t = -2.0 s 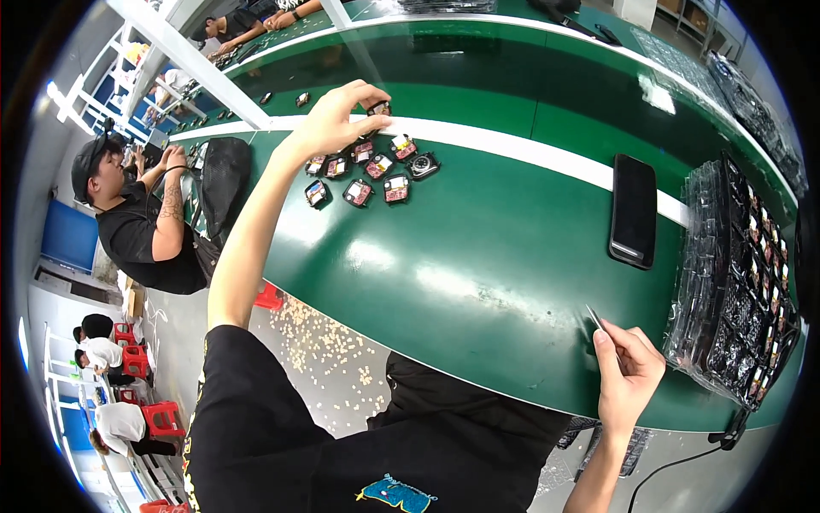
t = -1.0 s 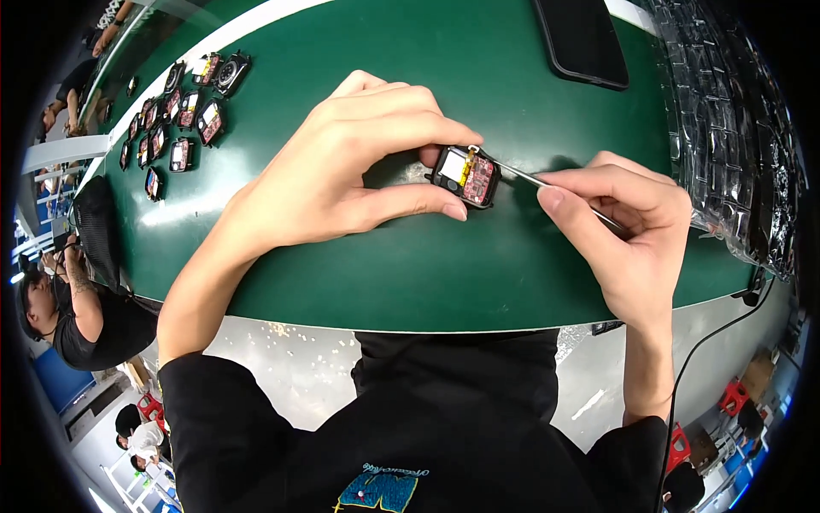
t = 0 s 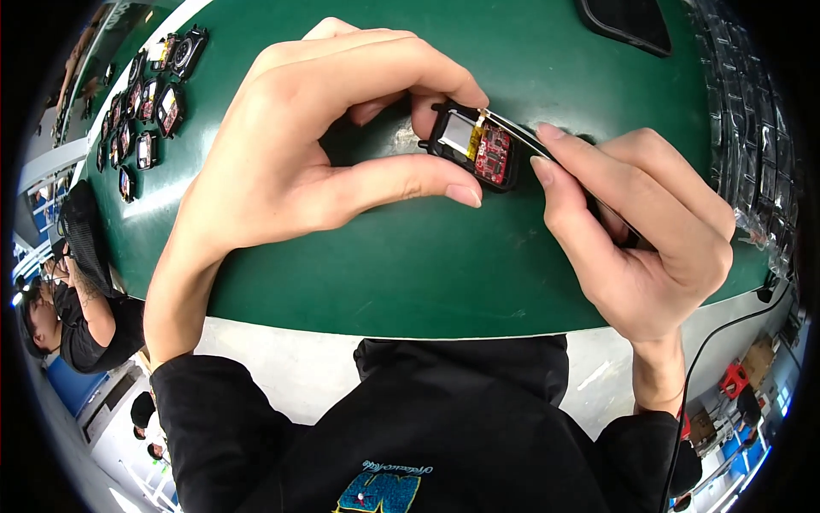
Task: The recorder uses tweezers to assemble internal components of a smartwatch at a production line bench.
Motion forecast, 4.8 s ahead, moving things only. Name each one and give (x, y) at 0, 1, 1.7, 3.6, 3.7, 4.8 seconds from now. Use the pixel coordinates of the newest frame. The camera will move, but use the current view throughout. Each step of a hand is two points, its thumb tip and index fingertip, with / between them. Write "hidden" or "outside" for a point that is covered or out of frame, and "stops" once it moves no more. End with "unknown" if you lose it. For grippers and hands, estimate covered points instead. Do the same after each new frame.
metal tweezers: (541, 149) (543, 167) (572, 160) hidden hidden (623, 194)
open smartwatch case: (474, 145) (461, 159) (455, 162) (525, 138) (519, 135) hidden
left hand: (440, 213)/(459, 98) (429, 228)/(454, 120) (410, 197)/(466, 124) (499, 195)/(500, 86) (494, 193)/(495, 82) unknown
right hand: (559, 167)/(552, 129) (551, 182)/(541, 156) (578, 183)/(572, 147) (568, 138)/(575, 197) (559, 139)/(565, 190) (608, 201)/(600, 203)

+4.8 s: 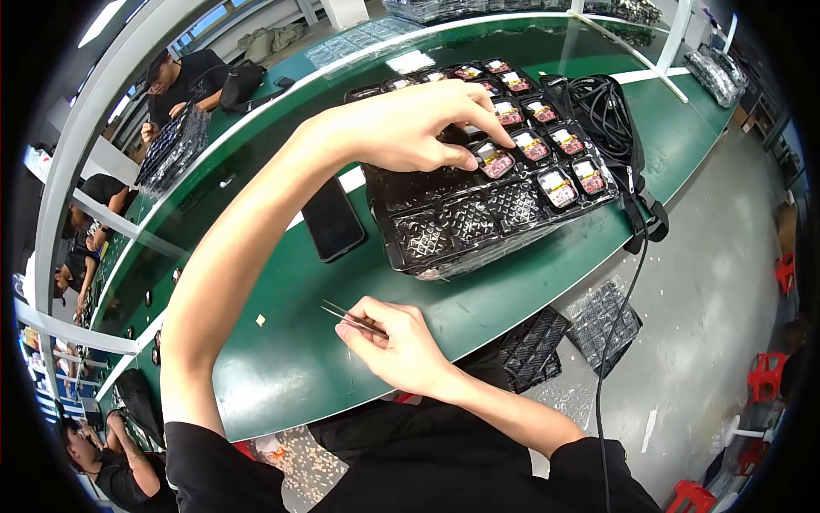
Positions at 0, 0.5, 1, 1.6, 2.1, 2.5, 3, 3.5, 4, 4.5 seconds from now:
metal tweezers: (355, 321) (380, 318) (377, 311) (365, 296) (328, 305) (336, 319) (333, 319) stops
open smartwatch case: (164, 287) (164, 287) (176, 274) (262, 324) (283, 335) (298, 334) stops
left hand: (473, 164)/(509, 142) (245, 210)/(239, 198) (192, 270)/(188, 254) (304, 336)/(290, 297) (310, 350)/(302, 315) (310, 359)/(303, 318) (309, 359)/(301, 316) (307, 357)/(299, 317) (301, 366)/(299, 322) (302, 364)/(299, 322)
right hand: (340, 328)/(349, 330) (362, 327)/(371, 331) (361, 319)/(369, 323) (366, 312)/(356, 293) (338, 312)/(329, 303) (344, 321)/(334, 316) (341, 322)/(328, 315) (340, 321)/(319, 313) (338, 327)/(326, 320) (339, 326)/(327, 321)

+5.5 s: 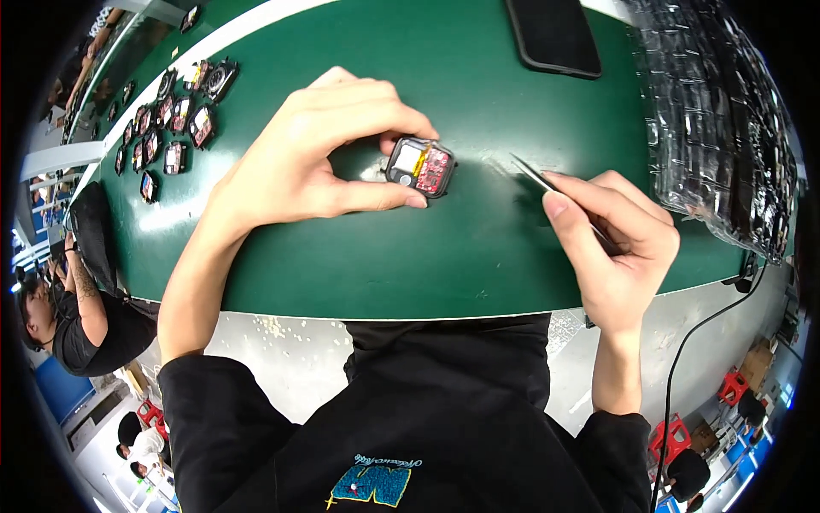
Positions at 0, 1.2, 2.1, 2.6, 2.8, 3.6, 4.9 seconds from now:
metal tweezers: (553, 191) (529, 202) (533, 181) (538, 182) (536, 179) (530, 172) (484, 159)
open smartwatch case: (420, 167) (769, 226) (769, 226) hidden hidden hidden hidden
open smartwatch case: (190, 18) (190, 18) (383, 98) (394, 135) (401, 133) (405, 143) (402, 166)
right hand: (546, 198)/(546, 172) (519, 197)/(518, 173) (529, 189)/(531, 167) (534, 190)/(536, 167) (535, 187)/(539, 165) (537, 187)/(538, 168) (494, 168)/(480, 151)

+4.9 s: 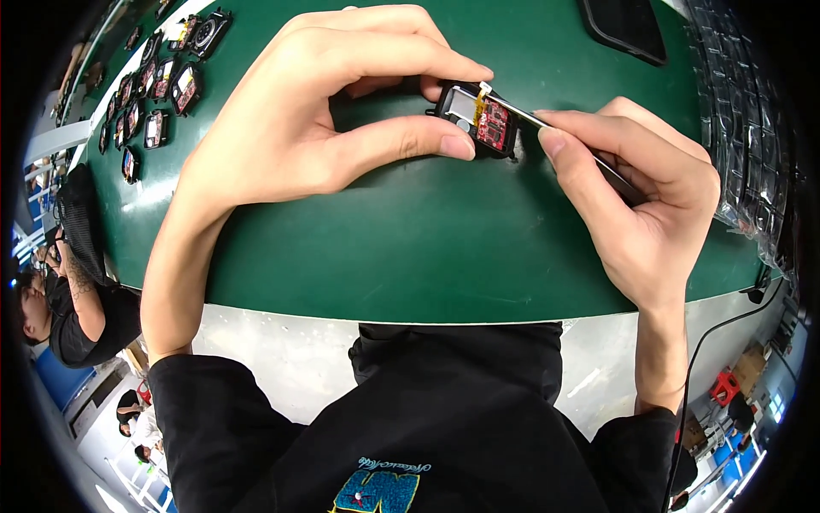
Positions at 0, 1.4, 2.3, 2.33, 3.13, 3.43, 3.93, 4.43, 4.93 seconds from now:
metal tweezers: (548, 128) (541, 143) (539, 143) (538, 144) (537, 146) (534, 148) (547, 150) (602, 172) (582, 173)
open smartwatch case: (478, 119) (458, 131) (463, 130) (461, 131) (457, 132) (457, 134) (452, 131) (466, 95) hidden
left hand: (431, 154)/(489, 78) (429, 165)/(476, 100) (427, 162)/(466, 101) (427, 161)/(466, 100) (422, 157)/(467, 98) (419, 160)/(462, 101) (407, 167)/(462, 96) (444, 139)/(466, 56) unknown
right hand: (559, 140)/(545, 117) (549, 152)/(534, 127) (545, 153)/(531, 128) (546, 153)/(531, 127) (542, 155)/(529, 130) (541, 158)/(528, 133) (556, 162)/(549, 139) (593, 177)/(597, 147) (580, 176)/(575, 146)

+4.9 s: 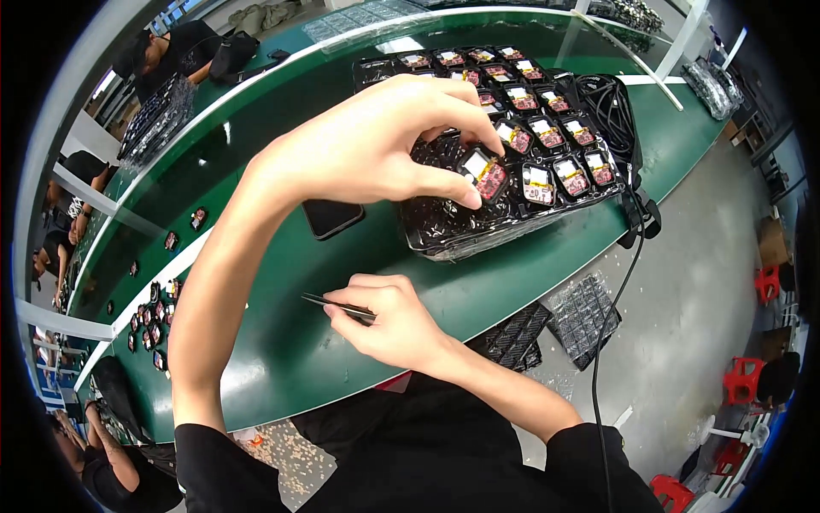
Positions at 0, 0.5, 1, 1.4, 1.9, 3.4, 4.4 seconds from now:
metal tweezers: (340, 307) (343, 309) (352, 305) (353, 301) (355, 300) (357, 288) (352, 294)
open smartwatch case: (483, 174) (466, 156) (466, 156) (466, 156) (466, 156) (466, 156) hidden
open smartwatch case: (197, 219) (197, 219) (203, 216) (204, 264) (208, 281) stops
open smartwatch case: (170, 240) (170, 240) (170, 240) (170, 240) (190, 240) (191, 267) (191, 267)
open smartwatch case: (133, 268) (133, 268) (133, 268) (133, 268) (133, 268) (153, 248) (260, 305)
left hand: (463, 202)/(487, 147) (285, 129)/(285, 105) (236, 210)/(222, 206) (229, 257)/(223, 236) (208, 241)/(203, 220) (175, 236)/(166, 228) (304, 332)/(294, 288)
right hand: (335, 309)/(331, 297) (336, 312)/(330, 298) (344, 309)/(339, 297) (349, 306)/(344, 292) (351, 303)/(346, 290) (358, 292)/(354, 281) (350, 299)/(346, 285)

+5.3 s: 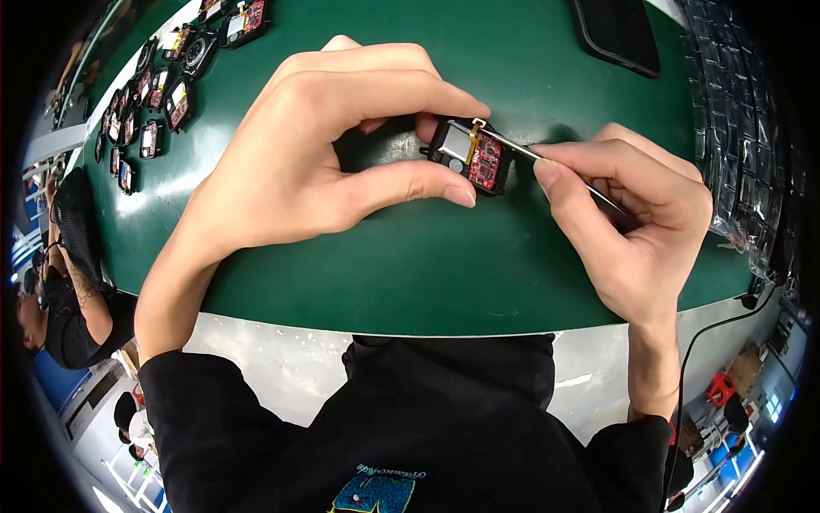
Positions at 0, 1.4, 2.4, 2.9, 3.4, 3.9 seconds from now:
metal tweezers: (541, 159) (533, 174) (533, 174) (529, 179) (528, 184) (605, 215)
open smartwatch case: (469, 155) (457, 169) (450, 171) (453, 170) (454, 170) (462, 144)
left hand: (437, 207)/(470, 113) (424, 231)/(456, 128) (423, 213)/(468, 134) (424, 215)/(464, 138) (423, 215)/(461, 139) (426, 183)/(456, 104)
right hand: (552, 173)/(543, 160) (545, 189)/(533, 163) (544, 187)/(529, 159) (539, 188)/(527, 165) (538, 190)/(529, 170) (591, 211)/(596, 185)

